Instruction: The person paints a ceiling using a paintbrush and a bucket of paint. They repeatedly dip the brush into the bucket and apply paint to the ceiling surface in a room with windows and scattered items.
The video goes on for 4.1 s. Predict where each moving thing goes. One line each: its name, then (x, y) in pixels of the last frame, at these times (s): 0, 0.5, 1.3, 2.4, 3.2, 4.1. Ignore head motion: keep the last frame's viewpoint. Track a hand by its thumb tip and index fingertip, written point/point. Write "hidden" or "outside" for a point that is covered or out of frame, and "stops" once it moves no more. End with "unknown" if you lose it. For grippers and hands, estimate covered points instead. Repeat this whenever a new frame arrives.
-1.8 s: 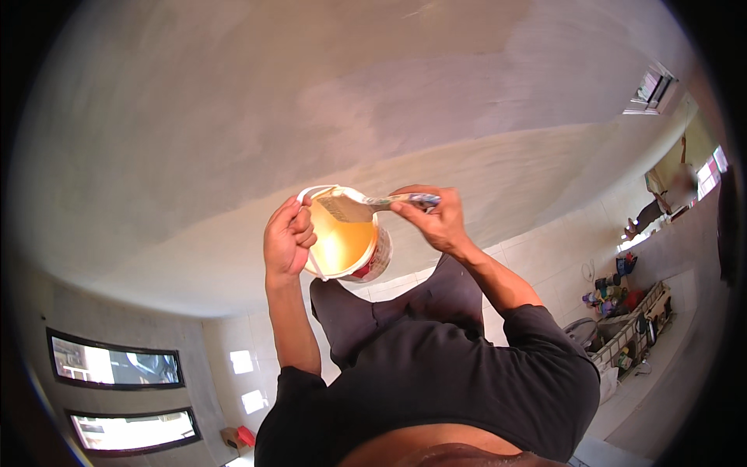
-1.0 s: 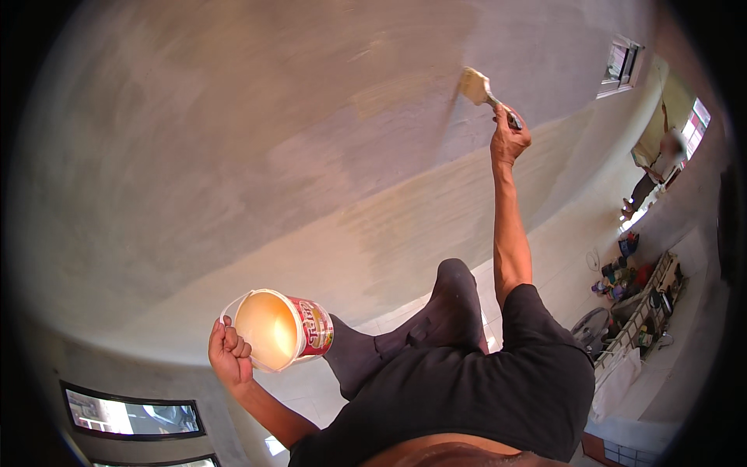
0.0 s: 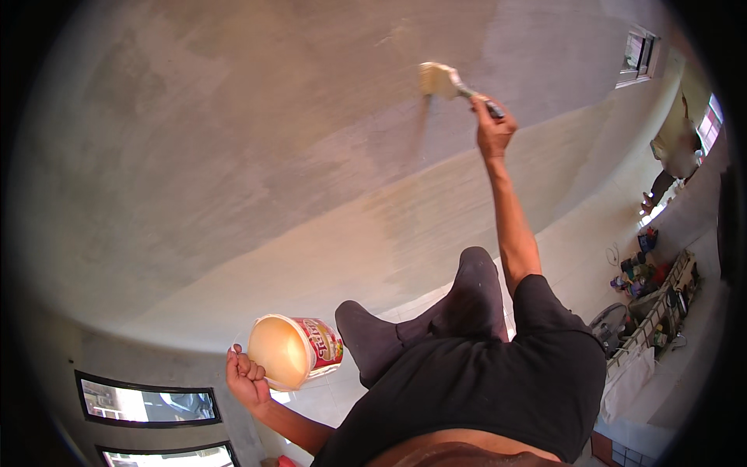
white paint bucket with red label: (293, 351) (288, 358) (286, 355) (348, 319) (363, 310) (353, 305)
wide flat paintbrush: (458, 88) (371, 110) (524, 80) (354, 301) (357, 289) (357, 277)
left hand: (228, 353)/(236, 348) (226, 357)/(234, 354) (227, 353)/(236, 350) (308, 292)/(323, 294) (320, 284)/(333, 286) (316, 286)/(330, 287)
right hand: (474, 98)/(476, 97) (369, 132)/(379, 119) (539, 87)/(539, 87) (361, 301)/(364, 295) (368, 293)/(373, 285) (369, 285)/(365, 275)

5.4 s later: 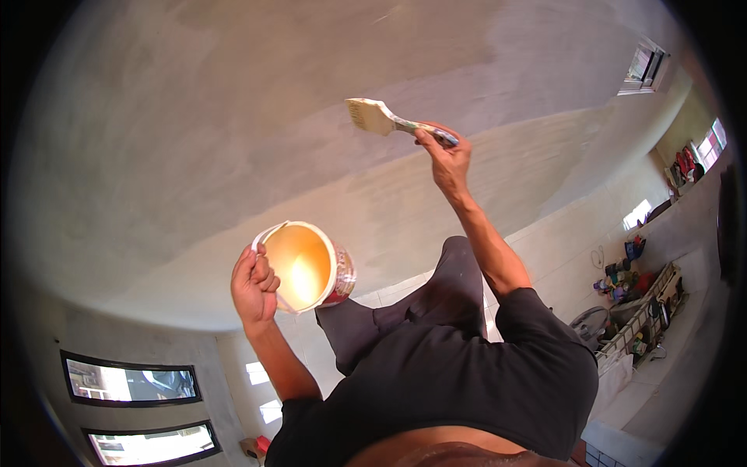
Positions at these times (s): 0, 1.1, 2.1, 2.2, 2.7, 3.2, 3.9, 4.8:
white paint bucket with red label: (306, 267) (266, 322) (265, 324) (264, 325) (260, 316) (267, 343) (330, 292) (339, 294)
wide flat paintbrush: (396, 123) (264, 166) (291, 148) (267, 162) (520, 76) (425, 174) (335, 279) (334, 279)
left hand: (249, 251)/(260, 249) (200, 324)/(208, 320) (200, 323)/(208, 320) (200, 321)/(207, 317) (202, 315)/(211, 317) (220, 314)/(237, 307) (292, 259)/(316, 258) (293, 263)/(315, 259)
right hand: (421, 130)/(420, 125) (279, 176)/(278, 165) (299, 169)/(302, 155) (283, 172)/(284, 160) (530, 87)/(530, 86) (488, 175)/(466, 149) (351, 276)/(355, 270) (348, 278)/(353, 274)

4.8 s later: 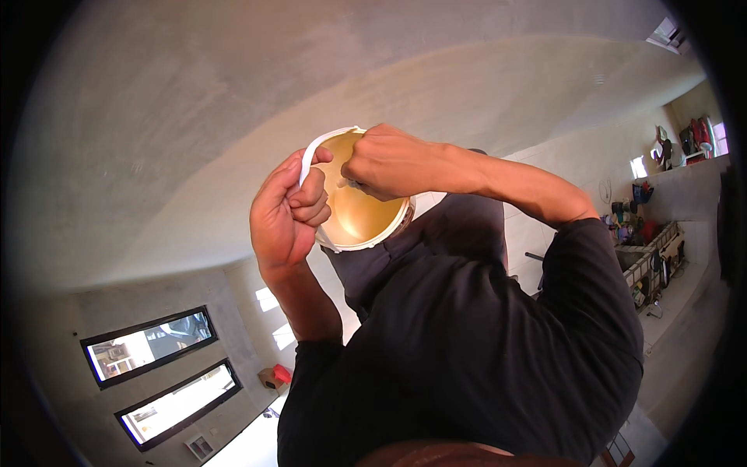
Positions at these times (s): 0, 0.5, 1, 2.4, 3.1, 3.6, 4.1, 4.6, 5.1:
white paint bucket with red label: (361, 198) (351, 189) (346, 188) (319, 199) (275, 266) (277, 273) (274, 277) (276, 278) (270, 273)
wide flat paintbrush: (348, 182) (358, 185) (357, 158) (454, 27) (392, 27) (412, 18) (424, 16) outside (466, 5)
left hand: (293, 161)/(324, 153) (292, 157)/(320, 147) (296, 162)/(322, 156) (237, 195)/(254, 183) (197, 281)/(205, 270) (192, 295)/(199, 283) (196, 297)/(203, 286) (192, 298)/(198, 287) (193, 291)/(201, 282)
right hand: (367, 179)/(373, 174) (379, 187)/(373, 170) (379, 172)/(369, 156) (484, 42)/(481, 35) (396, 52)/(405, 39) (429, 35)/(436, 30) (424, 42)/(437, 31) (513, 15)/(514, 13) (465, 27)/(475, 20)

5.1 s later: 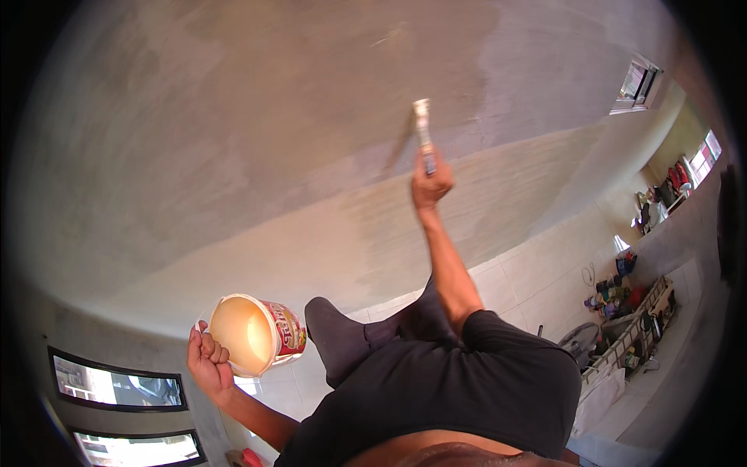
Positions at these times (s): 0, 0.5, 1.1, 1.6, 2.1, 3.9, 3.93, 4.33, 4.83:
white paint bucket with red label: (257, 333) (246, 332) (269, 321) (286, 315) (285, 309) (300, 297) (299, 298) (307, 290) (271, 298)
wide flat paintbrush: (424, 133) (280, 237) (298, 290) (313, 279) (306, 298) (308, 297) (309, 296) (331, 267) (388, 176)
left hand: (192, 331)/(201, 325) (199, 321)/(208, 313) (244, 274)/(259, 276) (267, 266)/(281, 270) (262, 266)/(277, 268) (270, 259)/(283, 263) (270, 259)/(284, 264) (269, 258)/(283, 260) (211, 285)/(222, 284)
right hand: (422, 152)/(430, 145) (302, 233)/(303, 221) (307, 287)/(301, 281) (322, 280)/(317, 272) (315, 289)/(315, 280) (312, 286)/(315, 279) (315, 284)/(317, 277) (346, 272)/(345, 259) (407, 185)/(409, 179)

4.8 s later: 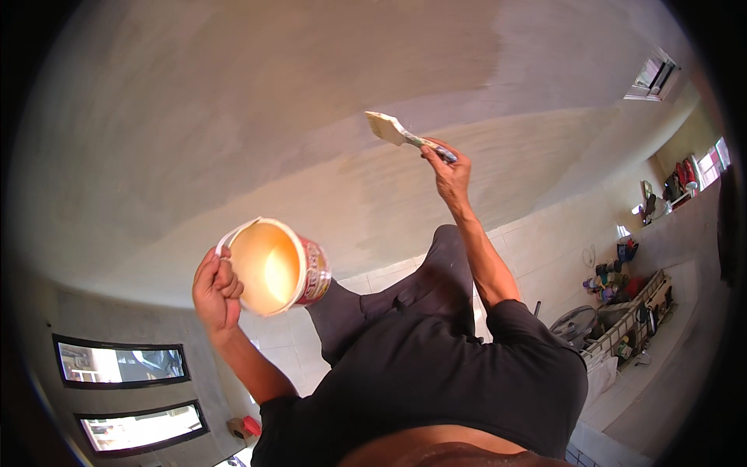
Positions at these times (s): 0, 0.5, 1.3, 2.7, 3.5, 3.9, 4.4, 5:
white paint bucket with red label: (277, 267) (253, 313) (254, 321) (224, 304) (276, 301) (282, 293) (290, 298) (294, 297)
wide flat paintbrush: (406, 137) (497, 113) (425, 115) (241, 270) (292, 261) (313, 257) (306, 270) (320, 245)
left hand: (211, 255)/(223, 253) (180, 305)/(189, 303) (179, 323)/(187, 319) (191, 280)/(209, 279) (259, 240)/(274, 252) (266, 241)/(290, 240) (272, 237)/(290, 241) (277, 239)/(295, 242)
right hand: (426, 147)/(427, 141) (490, 128)/(494, 126) (439, 134)/(444, 128) (260, 266)/(250, 255) (309, 258)/(311, 255) (322, 265)/(309, 251) (306, 266)/(313, 261) (321, 249)/(322, 240)

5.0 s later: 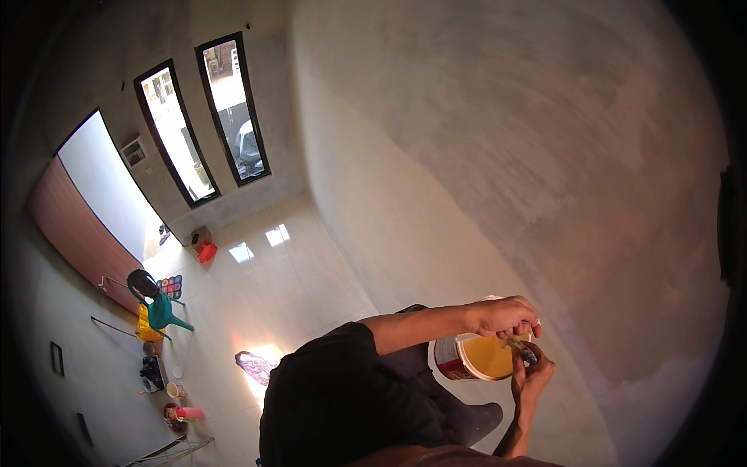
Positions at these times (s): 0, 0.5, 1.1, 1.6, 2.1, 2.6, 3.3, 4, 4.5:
white paint bucket with red label: (481, 349) (481, 347) (485, 343) (499, 347) (519, 342) (519, 344) (499, 316) (409, 270) (403, 276)
wide flat paintbrush: (519, 348) (517, 352) (511, 354) (531, 350) (515, 351) (521, 351) (580, 369) (596, 392) (531, 281)
left hand: (535, 322)/(534, 335) (538, 322)/(538, 335) (535, 321)/(536, 334) (540, 318)/(539, 336) (546, 313)/(546, 327) (541, 313)/(542, 327) (503, 258)/(510, 271) (399, 193)/(408, 203) (388, 200)/(396, 209)
right hand: (519, 351)/(522, 347) (517, 353)/(521, 350) (519, 355)/(521, 356) (528, 357)/(538, 347) (527, 358)/(529, 354) (526, 361)/(529, 357) (578, 387)/(579, 383) (585, 394)/(583, 396) (525, 298)/(532, 296)

